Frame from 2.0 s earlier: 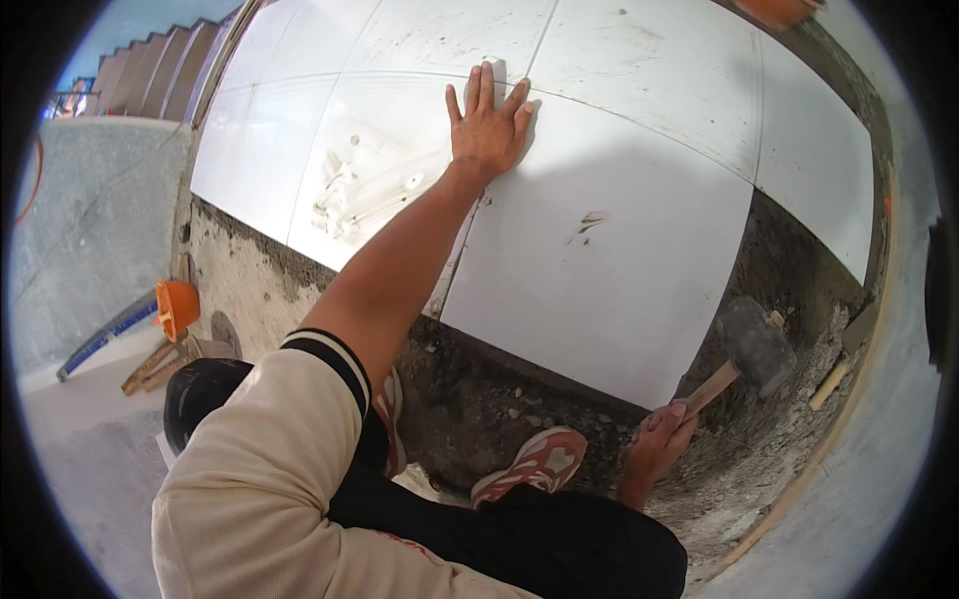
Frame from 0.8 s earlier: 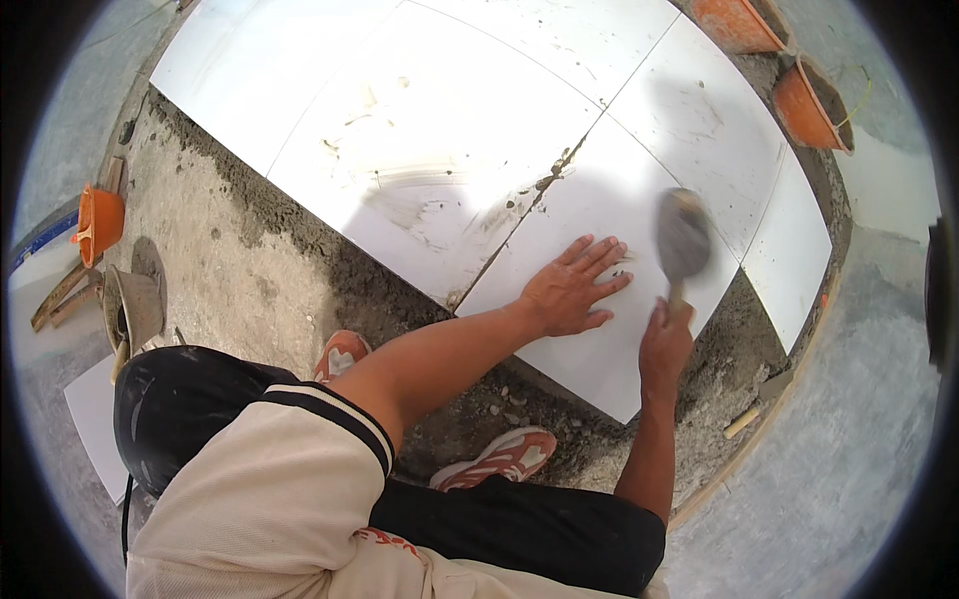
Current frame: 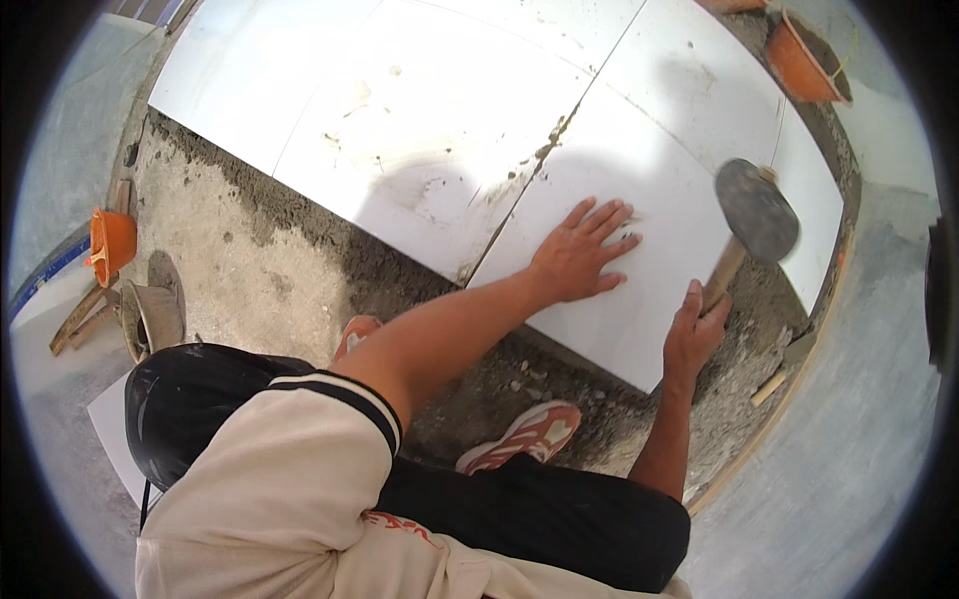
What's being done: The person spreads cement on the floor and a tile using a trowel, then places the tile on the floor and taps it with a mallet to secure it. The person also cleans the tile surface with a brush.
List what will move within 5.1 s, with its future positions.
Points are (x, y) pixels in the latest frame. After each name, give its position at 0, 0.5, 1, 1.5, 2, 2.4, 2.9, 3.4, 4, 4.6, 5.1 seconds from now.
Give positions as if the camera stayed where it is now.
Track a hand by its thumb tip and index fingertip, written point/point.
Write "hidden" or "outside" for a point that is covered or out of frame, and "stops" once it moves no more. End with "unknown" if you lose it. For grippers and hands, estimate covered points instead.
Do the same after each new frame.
rubber mallet with wooden handle: (748, 228) (644, 329) (672, 351) (588, 345) (672, 395) (711, 372) (746, 416) (676, 347) (683, 267) (698, 289) (697, 305)
left hand: (623, 276)/(639, 235) (522, 240)/(568, 180) (513, 245)/(570, 180) (536, 286)/(588, 241) (566, 399)/(575, 381) (562, 411)/(568, 395) (565, 393)/(585, 382) (603, 270)/(628, 221) (610, 271)/(621, 206) (593, 90)/(597, 76) (584, 105)/(586, 84)
right hand: (693, 286)/(700, 289) (609, 382)/(610, 385) (613, 381)/(619, 378) (563, 403)/(572, 395) (635, 418)/(643, 418) (674, 403)/(675, 405) (696, 429)/(694, 428) (641, 395)/(640, 386) (654, 329)/(672, 314) (656, 344)/(668, 328) (652, 360)/(665, 346)

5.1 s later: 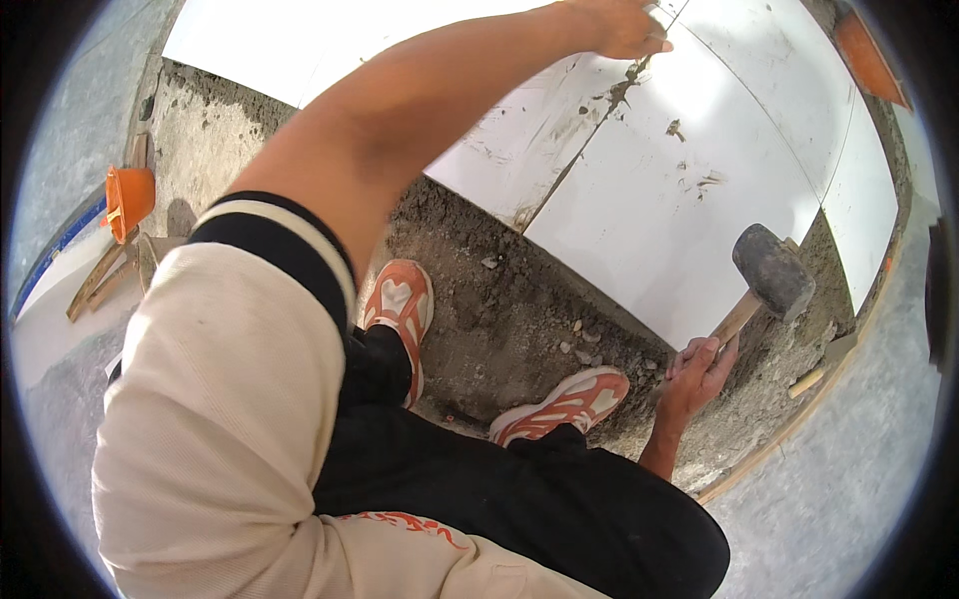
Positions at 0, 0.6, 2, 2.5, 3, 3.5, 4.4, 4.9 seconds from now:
rubber mallet with wooden handle: (764, 285) (694, 304) (737, 257) (775, 410) (739, 337) (735, 302) hidden hidden
orange water bucket: (129, 199) (129, 199) (129, 199) (129, 199) (129, 199) (129, 199) (129, 199) (106, 224)
left hand: (661, 46)/(660, 26) (555, 196)/(590, 117) (752, 160)/(769, 122) (716, 224)/(737, 182) (687, 250)/(711, 206) (689, 251)/(711, 204) (602, 229)/(617, 195) (90, 208)/(96, 207)
right hand: (713, 338)/(725, 323) (645, 360)/(658, 338) (702, 329)/(709, 310) (733, 419)/(731, 415) (709, 376)/(717, 364) (711, 347)/(719, 336) (733, 399)/(743, 403) (832, 369)/(829, 377)

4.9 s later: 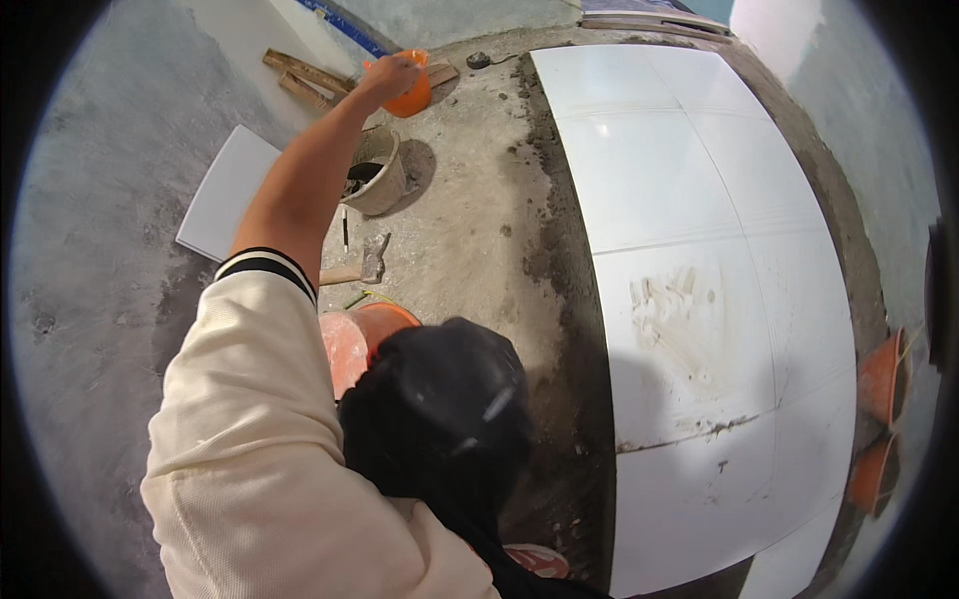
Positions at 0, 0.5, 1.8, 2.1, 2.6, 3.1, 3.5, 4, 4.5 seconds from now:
orange water bucket: (403, 87) (406, 90) (465, 119) (489, 165) (487, 203) (501, 199) stops
paintbrush with orange-tipped handle: (389, 84) (389, 84) (389, 84) (440, 126) (540, 225) (475, 209) (515, 197) (812, 410) (747, 440)
left hand: (425, 68)/(421, 72) (406, 97)/(405, 101) (412, 49)/(430, 56) (457, 91)/(477, 105) (442, 163)/(450, 175) (393, 167)/(405, 161) (351, 306)/(437, 303) (437, 344)/(542, 368) (477, 399)/(568, 411)
right hand: outside outside (704, 293)/(708, 298) (519, 159)/(527, 161) (492, 196)/(514, 202) (471, 176)/(474, 174) (538, 190)/(544, 182) (815, 422)/(806, 434) (756, 435)/(741, 448)

